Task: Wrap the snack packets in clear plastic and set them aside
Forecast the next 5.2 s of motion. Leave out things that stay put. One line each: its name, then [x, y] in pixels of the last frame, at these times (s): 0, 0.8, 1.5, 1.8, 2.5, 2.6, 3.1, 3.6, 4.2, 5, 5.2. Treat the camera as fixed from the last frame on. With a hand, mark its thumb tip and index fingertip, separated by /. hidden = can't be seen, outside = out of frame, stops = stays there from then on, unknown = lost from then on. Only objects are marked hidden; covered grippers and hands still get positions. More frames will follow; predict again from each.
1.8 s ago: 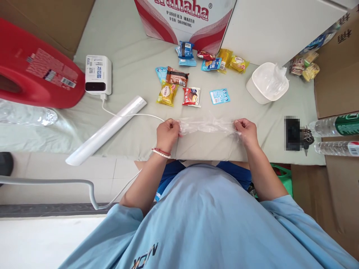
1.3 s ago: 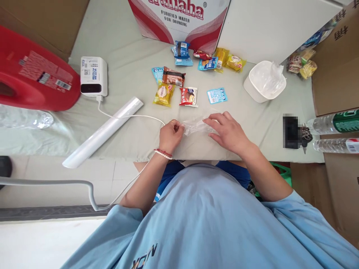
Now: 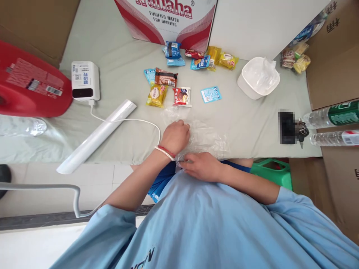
clear plastic sheet: [203, 136] [201, 128] [204, 133] [205, 131] [200, 131] [200, 131] [204, 130] [204, 131] [202, 131] stops
red and white snack packet: [182, 96] [182, 96] [180, 100] [205, 72] [197, 130] [199, 128] [195, 90] [195, 94] stops
dark blue snack packet: [173, 50] [173, 50] [173, 50] [173, 50] [173, 50] [173, 50] [173, 50] [173, 50] [171, 48] [188, 88] [195, 126]
light blue snack sachet: [176, 62] [176, 62] [176, 62] [176, 62] [176, 62] [176, 62] [176, 62] [176, 62] [171, 58] [180, 89] [191, 127]
small red snack packet: [194, 55] [194, 55] [194, 55] [194, 55] [194, 55] [194, 55] [194, 55] [190, 54] [190, 63] [190, 82] [197, 129]
left hand: [190, 132]/[190, 135] [182, 136]/[180, 128] [191, 152]/[186, 131] stops
right hand: [186, 168]/[180, 164] [203, 157]/[196, 147] [183, 98]/[171, 98] [203, 89]/[199, 70] [204, 137]/[195, 125] [205, 135]/[197, 124] [199, 92]/[197, 81] [187, 50]/[190, 49] [167, 54]/[172, 40] [189, 98]/[175, 78] [202, 132]/[190, 122]

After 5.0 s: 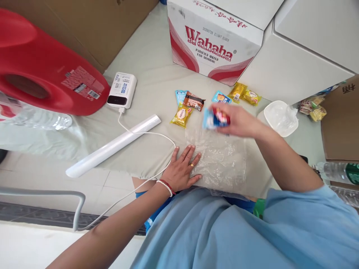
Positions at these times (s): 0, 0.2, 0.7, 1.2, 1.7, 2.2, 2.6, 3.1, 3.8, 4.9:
clear plastic sheet: [217, 158] [216, 161] [217, 163] [217, 163] [217, 163] [215, 163] [215, 160] [215, 162] [214, 151] [220, 153]
dark blue snack packet: [216, 119] [211, 152] [227, 159] [226, 157] [212, 155] [212, 159] [216, 161] [216, 161] [216, 161] [221, 160]
light blue snack sachet: [208, 119] [207, 152] [214, 151] [214, 151] [214, 151] [214, 151] [214, 151] [214, 151] [214, 151] hidden
small red snack packet: [221, 117] [214, 157] [259, 142] [262, 154] stops
left hand: [202, 177]/[201, 155] [202, 177]/[201, 155] [201, 175]/[201, 155] [200, 175]/[201, 155] [201, 175]/[201, 155] [200, 175]/[201, 154] [194, 185]/[204, 171] [187, 181]/[194, 181] [186, 145]/[182, 144] [220, 163]/[221, 155]
right hand: [215, 129]/[207, 108] [218, 161]/[208, 148] [246, 142]/[254, 137] [227, 165]/[225, 151] [215, 161]/[210, 147] [214, 165]/[211, 150] [229, 205]/[230, 177] [241, 179]/[235, 178] [239, 151]/[240, 156] [221, 147]/[220, 138]

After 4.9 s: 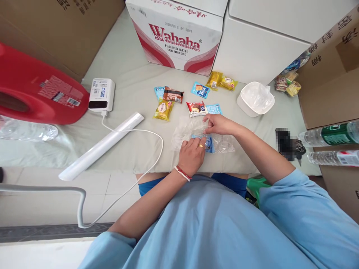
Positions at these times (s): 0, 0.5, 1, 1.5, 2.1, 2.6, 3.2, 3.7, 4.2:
clear plastic sheet: [205, 138] [190, 137] [197, 143] [205, 141] [209, 141] [201, 139] [198, 137] [201, 139] [214, 139]
dark blue snack packet: [206, 144] [204, 144] [200, 143] [206, 140] [202, 140] [200, 139] [198, 137] [201, 139] [214, 139]
left hand: [204, 146]/[206, 140] [203, 145]/[203, 145] [180, 126]/[177, 122] [203, 137]/[203, 140] [209, 152]/[212, 144] [210, 156]/[212, 147] [204, 151]/[210, 147] [198, 143]/[197, 140] [219, 159]/[224, 158]
right hand: [204, 133]/[203, 124] [206, 141]/[197, 136] [208, 150]/[195, 148] [208, 149]/[201, 152] [222, 144]/[223, 134] [208, 139]/[209, 140] [204, 136]/[205, 138] [206, 139]/[205, 142] [221, 144]/[216, 144]

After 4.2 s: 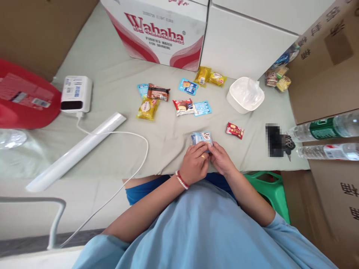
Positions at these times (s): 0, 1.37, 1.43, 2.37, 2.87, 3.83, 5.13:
clear plastic sheet: [201, 139] [276, 69] [279, 67] hidden hidden hidden hidden
dark blue snack packet: [201, 139] [276, 69] [279, 67] hidden hidden hidden hidden
clear plastic sheet: [252, 91] [252, 91] [252, 91] [262, 86] [268, 83] [179, 152] hidden
left hand: [206, 159]/[212, 157] [170, 156]/[176, 151] [170, 156]/[176, 151] [168, 157]/[173, 153] [169, 155]/[173, 154] [172, 153]/[172, 151] unknown

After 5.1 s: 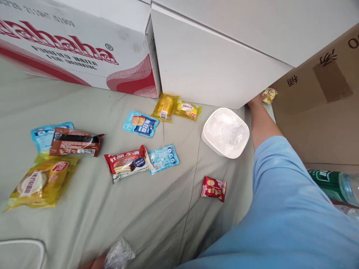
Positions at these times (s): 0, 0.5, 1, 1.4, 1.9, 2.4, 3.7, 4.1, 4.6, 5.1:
clear plastic sheet: hidden [122, 253] [122, 251] [121, 246] [110, 251] outside outside outside outside [141, 261]

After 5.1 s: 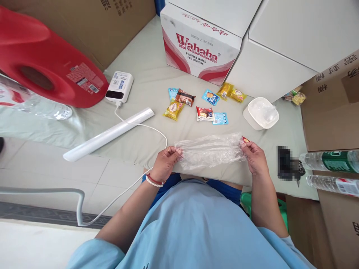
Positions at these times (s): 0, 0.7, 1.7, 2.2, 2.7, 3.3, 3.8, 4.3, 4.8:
clear plastic sheet: [211, 151] [204, 152] [199, 150] [193, 147] [186, 151] [185, 151] [185, 155] [200, 157] [208, 152]
left hand: [182, 150]/[178, 153] [176, 147]/[172, 146] [173, 143]/[164, 138] [207, 166]/[206, 172] [205, 169]/[206, 172] [202, 167]/[203, 171] [197, 171]/[199, 172] [174, 159]/[174, 157] [195, 141]/[194, 142]
right hand: [241, 144]/[244, 147] [240, 146]/[240, 145] [222, 165]/[220, 167] [213, 171]/[204, 169] [205, 171]/[202, 169] [204, 167]/[205, 167] [207, 157]/[210, 158] [226, 154]/[229, 156] [227, 158]/[227, 153]

